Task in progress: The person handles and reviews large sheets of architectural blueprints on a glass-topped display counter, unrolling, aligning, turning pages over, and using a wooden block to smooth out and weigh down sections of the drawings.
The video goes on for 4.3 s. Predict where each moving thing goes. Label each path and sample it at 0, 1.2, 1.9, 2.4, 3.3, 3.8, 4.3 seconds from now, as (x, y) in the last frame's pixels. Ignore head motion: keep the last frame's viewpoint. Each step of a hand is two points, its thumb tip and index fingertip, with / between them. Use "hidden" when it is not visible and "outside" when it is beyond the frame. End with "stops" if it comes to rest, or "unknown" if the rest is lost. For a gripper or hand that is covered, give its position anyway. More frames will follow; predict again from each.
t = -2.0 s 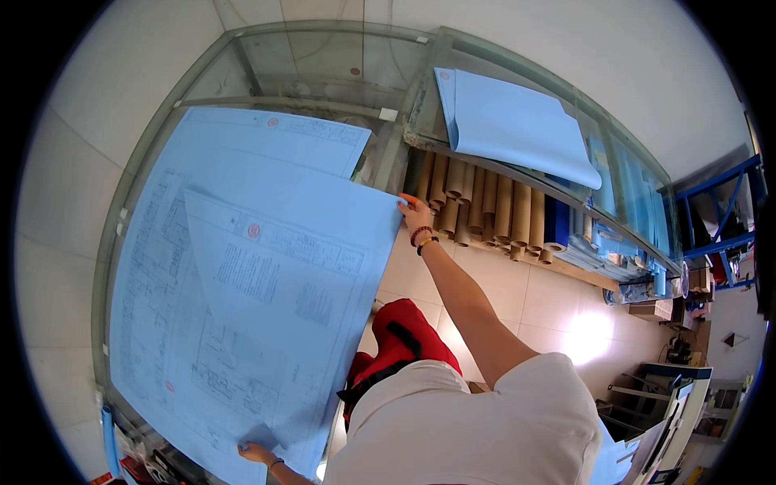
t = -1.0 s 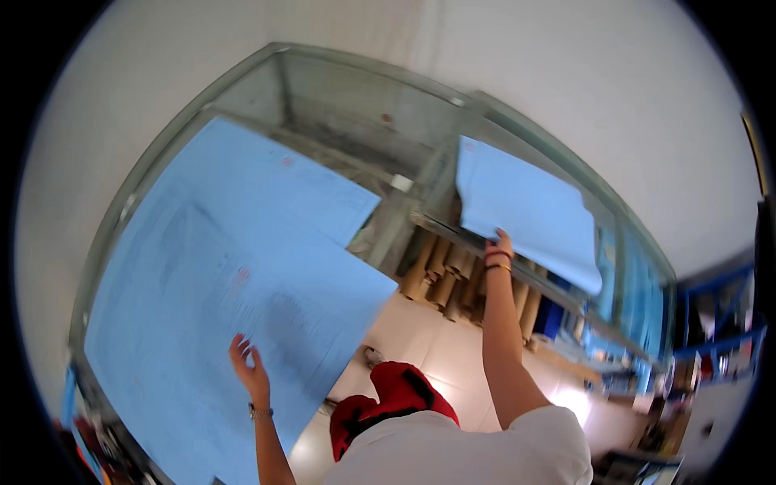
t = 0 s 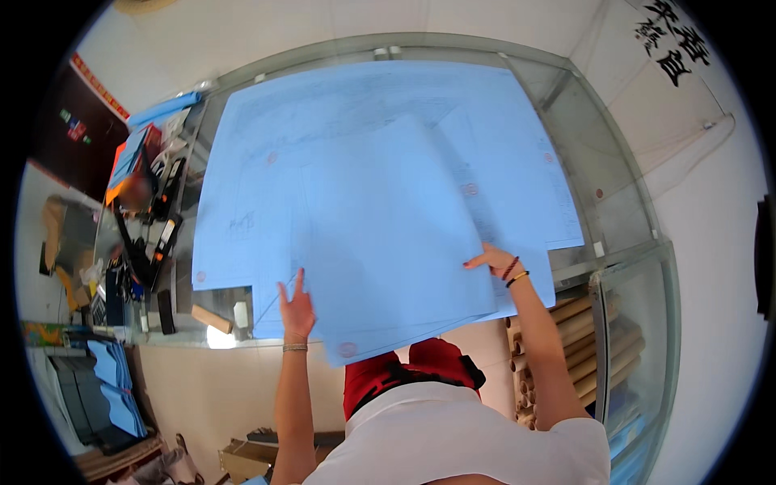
blue blueprint sheets with title page: (388, 242) (404, 229) (402, 230) (391, 223) (387, 116) (390, 107) (380, 117)
left hand: (287, 280)/(309, 265) (288, 247)/(278, 238) (248, 254)/(246, 248) (246, 244)/(239, 242) (169, 188)/(170, 186) (148, 197)/(150, 192) (146, 176)/(153, 177)
right hand: (472, 264)/(463, 248) (574, 217)/(576, 208) (544, 263)/(543, 255) (522, 211)/(530, 203) (592, 152)/(590, 148) (606, 154)/(603, 145) (602, 138)/(597, 132)

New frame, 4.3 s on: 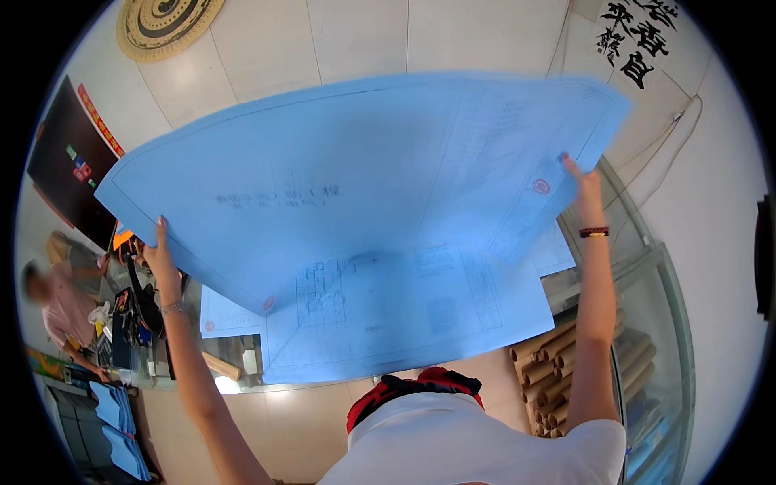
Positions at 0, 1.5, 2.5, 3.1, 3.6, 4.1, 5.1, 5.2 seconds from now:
blue blueprint sheets with title page: (370, 170) (389, 278) (381, 277) (370, 283) (370, 287) (407, 284) (398, 288) (402, 280)
left hand: (162, 221)/(167, 224) (256, 300)/(254, 302) (264, 360)/(264, 360) (271, 359)/(270, 360) (270, 367)/(265, 360) (274, 391)/(270, 376) (268, 394)/(256, 381) (267, 391)/(258, 383)
right hand: (570, 159)/(566, 155) (532, 268)/(533, 268) (549, 315)/(550, 313) (558, 312)/(556, 313) (557, 318)/(556, 318) (558, 324)/(557, 325) stops

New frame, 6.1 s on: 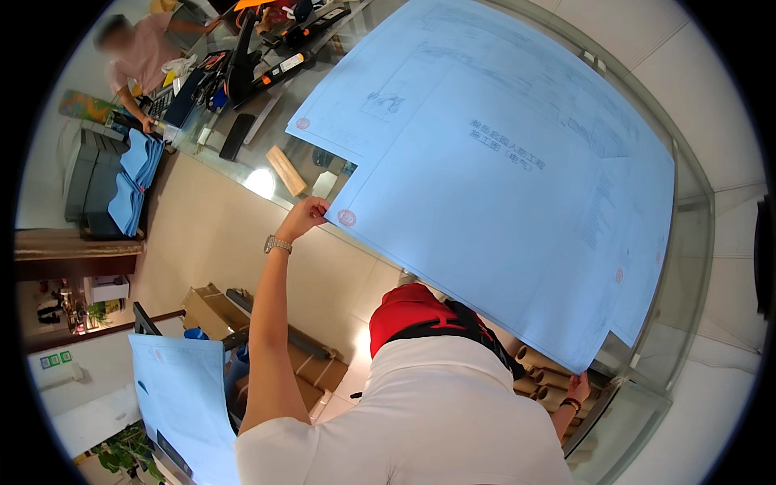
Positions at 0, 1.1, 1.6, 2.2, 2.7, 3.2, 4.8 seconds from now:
blue blueprint sheets with title page: (485, 206) (483, 204) (482, 205) (503, 203) (521, 207) (516, 215) (524, 218)
left hand: (326, 221)/(328, 211) (327, 220)/(327, 214) (326, 219)/(326, 213) (341, 221)/(325, 203) (397, 269)/(396, 290) (403, 280)/(410, 292) (339, 220)/(339, 223)
right hand: (585, 372)/(584, 369) (587, 372)/(585, 370) (586, 373)/(585, 370) (576, 362)/(573, 358) (593, 365)/(592, 361) (602, 370)/(602, 365) (588, 367)/(583, 361)

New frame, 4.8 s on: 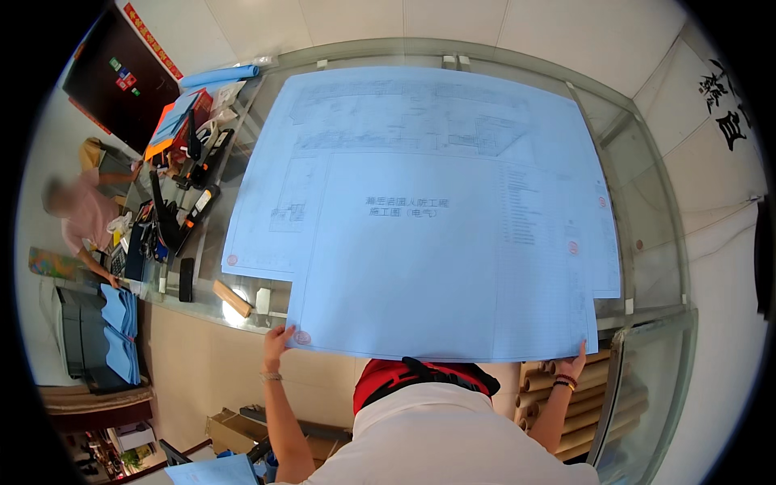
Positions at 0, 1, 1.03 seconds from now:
blue blueprint sheets with title page: (443, 249) (462, 257) (474, 260)
left hand: (290, 322)/(292, 325) (305, 254)/(303, 256) (308, 252)/(307, 256)
right hand: (582, 340)/(577, 337) (596, 325)/(600, 318) (603, 326)/(606, 318)

